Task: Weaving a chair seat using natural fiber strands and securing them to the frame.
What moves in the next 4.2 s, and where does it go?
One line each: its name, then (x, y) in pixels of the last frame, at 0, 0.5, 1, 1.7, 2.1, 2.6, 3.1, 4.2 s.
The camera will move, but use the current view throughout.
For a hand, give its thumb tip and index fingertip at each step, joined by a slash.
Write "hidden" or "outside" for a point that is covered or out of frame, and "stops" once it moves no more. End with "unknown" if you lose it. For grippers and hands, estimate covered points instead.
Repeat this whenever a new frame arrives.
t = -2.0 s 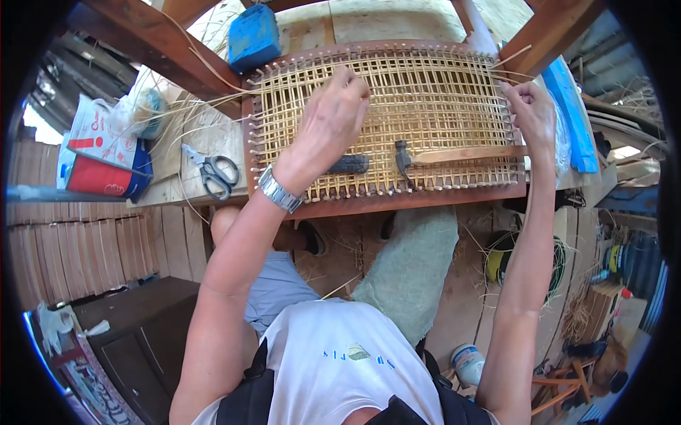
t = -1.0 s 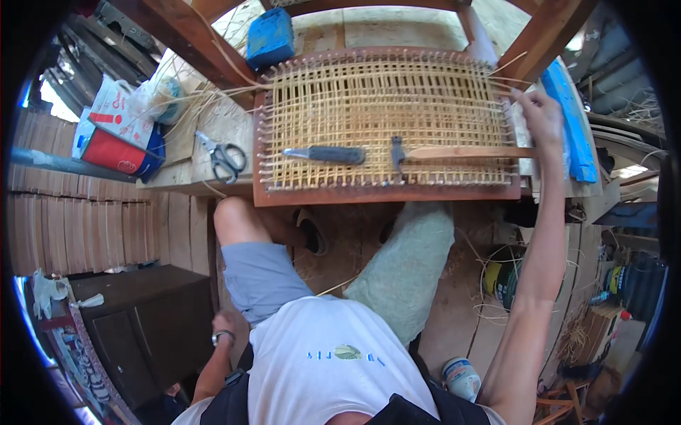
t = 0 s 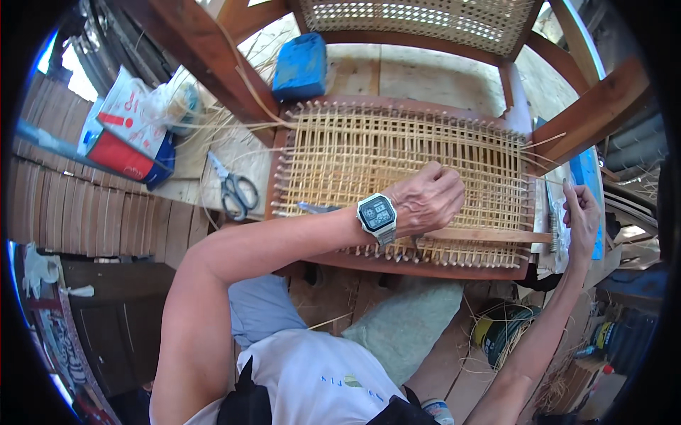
small flat metal weaving tool: hidden (566, 172) (434, 155) (435, 154) (434, 154) (439, 151) (447, 159) (450, 154)
long thin cane strand: (479, 172) (486, 120) (417, 123) (407, 146) (412, 146) (421, 146) (429, 148) (431, 148)
left hand: (443, 202)/(448, 191) (480, 126)/(471, 128) (407, 131)/(404, 134) (403, 146)/(390, 146) (411, 147)/(400, 148) (411, 145)/(403, 145) (421, 146)/(410, 145) (427, 145)/(415, 147)
right hand: (567, 183)/(567, 197) (566, 177)/(563, 179) (442, 155)/(452, 158) (438, 154)/(444, 160) (438, 154)/(444, 160) (439, 154)/(455, 164) (439, 156)/(459, 165) (452, 156)/(464, 166)

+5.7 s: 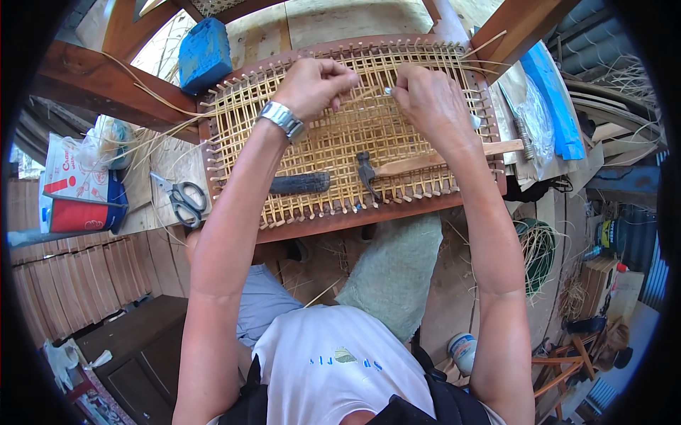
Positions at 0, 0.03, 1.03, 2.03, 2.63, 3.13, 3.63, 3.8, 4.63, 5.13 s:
small flat metal weaving tool: (390, 91) (390, 91) (399, 87) (399, 82) (405, 85) (401, 85) (412, 82) (409, 83) (418, 83) (415, 73)
long thin cane strand: (362, 79) (364, 84) (375, 86) (369, 88) (372, 85) (374, 86) (373, 88) (388, 83) (386, 80) (392, 76)
left hand: (359, 76)/(355, 82) (359, 80)/(353, 87) (368, 86)/(357, 89) (359, 92)/(348, 96) (367, 86)/(356, 91) (369, 84)/(357, 89) (370, 87)/(361, 91) (382, 74)/(370, 88) (379, 81)/(364, 85) (374, 90)/(351, 83)
right hand: (400, 83)/(409, 83) (400, 84)/(409, 84) (409, 82)/(418, 85) (407, 79)/(417, 83) (411, 82)/(422, 85) (397, 88)/(419, 91) (404, 88)/(428, 91) (411, 84)/(428, 88) (419, 84)/(434, 92) (419, 71)/(430, 77)

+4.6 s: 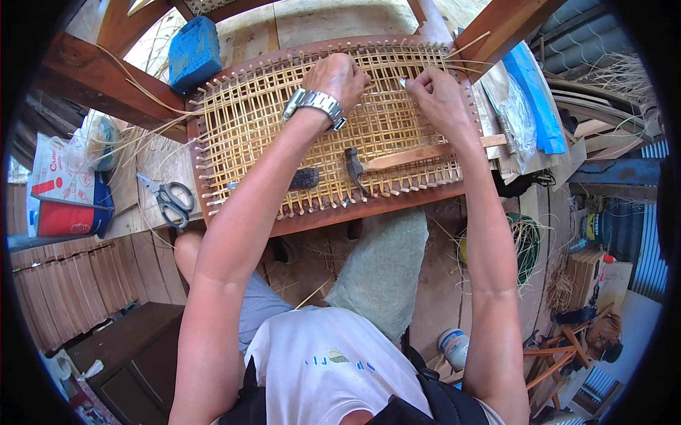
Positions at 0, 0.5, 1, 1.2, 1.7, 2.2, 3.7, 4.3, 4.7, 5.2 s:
small flat metal weaving tool: (405, 83) (402, 73) (490, 67) (453, 63) (413, 78) (412, 82) (425, 80) (489, 78) (480, 77) (435, 77)
long thin cane strand: (373, 80) (380, 75) (454, 58) (435, 67) (403, 52) (393, 79) (406, 78) (455, 73) (460, 62) (423, 68)
left hand: (367, 80)/(352, 84) (362, 90)/(340, 82) (441, 53)/(439, 48) (430, 75)/(427, 67) (401, 56)/(394, 61) (387, 80)/(374, 82) (405, 78)/(386, 82) (409, 80)/(405, 71) (452, 61)/(446, 61) (420, 68)/(403, 71)
right hand: (406, 83)/(421, 91) (406, 71)/(417, 77) (494, 71)/(496, 78) (460, 66)/(460, 68) (420, 78)/(429, 77) (417, 82)/(424, 89) (424, 82)/(440, 89) (490, 75)/(500, 79) (484, 74)/(487, 77) (443, 72)/(446, 69)

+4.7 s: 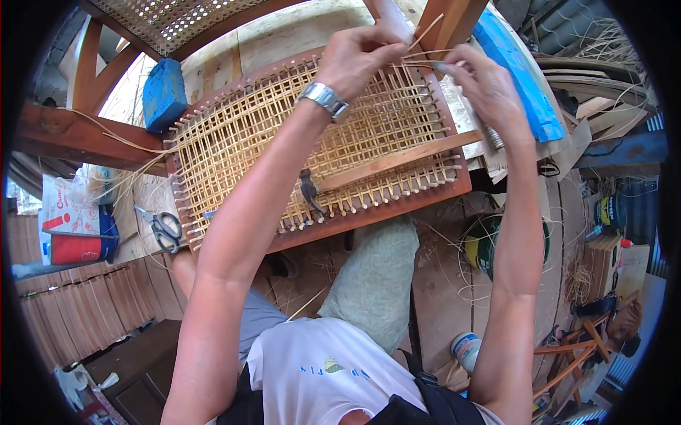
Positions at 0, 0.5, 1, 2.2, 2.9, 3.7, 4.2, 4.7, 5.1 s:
small flat metal weaving tool: (442, 67) (394, 77) (395, 79) (403, 78) (410, 80) stops
long thin cane strand: (415, 55) (380, 70) (377, 77) (384, 78) (388, 79) (388, 77) (388, 79) (392, 79) (400, 77)
left hand: (404, 56)/(400, 57) (376, 71)/(361, 77) (369, 79)/(355, 80) (377, 77)/(364, 78) (379, 77)/(368, 80) (379, 79)/(368, 82) (378, 75)/(370, 78) (377, 78)/(366, 81) (387, 81)/(373, 83)
right hand: (444, 63)/(450, 66) (400, 70)/(405, 66) (401, 75)/(410, 74) (411, 75)/(420, 75) (415, 72)/(423, 69) (417, 71)/(427, 72) (418, 72)/(428, 71) (413, 71)/(424, 72) (407, 70)/(426, 74)

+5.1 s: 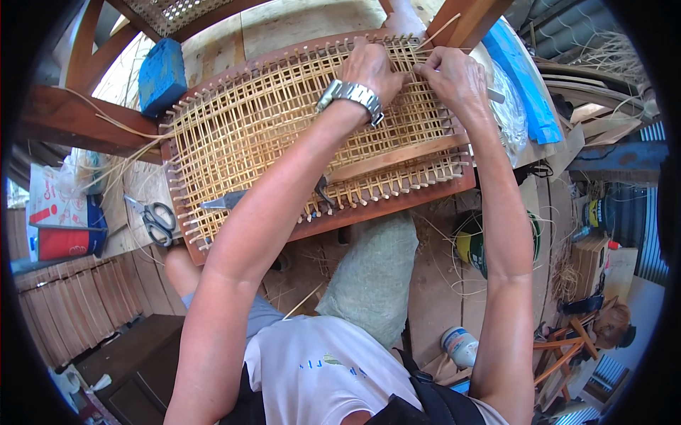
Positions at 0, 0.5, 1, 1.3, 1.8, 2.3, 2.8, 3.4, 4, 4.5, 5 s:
small flat metal weaving tool: (421, 71) (465, 70) (430, 69) (429, 75) (429, 75) hidden hidden hidden (472, 84) hidden hidden
long thin cane strand: (411, 72) (452, 71) (435, 51) (418, 66) (415, 64) hidden hidden (431, 57) (442, 71) (429, 66) (435, 65)
left hand: (398, 76)/(383, 76) (435, 74)/(435, 70) (426, 56)/(415, 56) (410, 65)/(406, 65) (406, 62)/(404, 68) (397, 64)/(395, 65) (399, 62)/(386, 62) (415, 63)/(414, 58) (438, 70)/(435, 65) (426, 67)/(422, 63) (427, 68)/(424, 63)
right hand: (418, 66)/(436, 72) (472, 69)/(485, 75) (440, 67)/(443, 62) (437, 71)/(439, 70) (438, 73)/(441, 74) (420, 69)/(420, 65) (427, 62)/(429, 59) (444, 67)/(457, 74) (471, 89)/(469, 88) (517, 110)/(514, 105) (507, 126)/(508, 123)

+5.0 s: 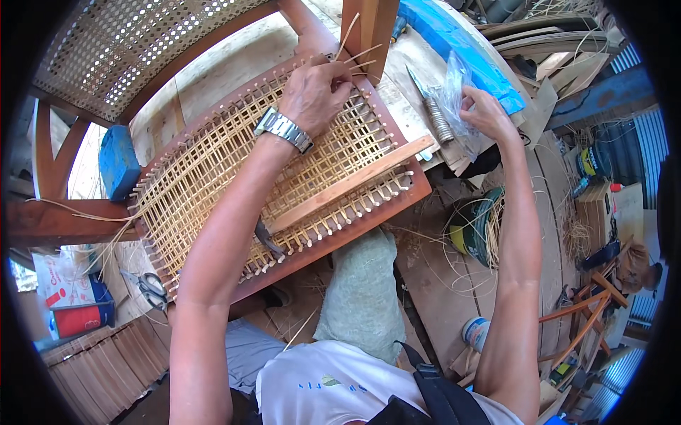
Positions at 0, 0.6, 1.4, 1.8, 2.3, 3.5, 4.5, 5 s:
wooden-handled hammer: (338, 189) (338, 189) (338, 189) (338, 189) hidden (364, 189) (430, 119) (339, 173)
left hand: (346, 81)/(345, 75) (352, 84)/(348, 79) (351, 79)/(348, 77) (347, 85)/(343, 82) (351, 90)/(344, 86) (350, 88)/(341, 87) (353, 85)/(347, 82) (111, 210)/(116, 203)
right hand: (463, 108)/(463, 105) (459, 99)/(458, 95) (473, 71)/(472, 73) (449, 59)/(443, 55) (366, 77)/(370, 73) (400, 191)/(395, 169) (445, 166)/(452, 139) (390, 192)/(385, 167)

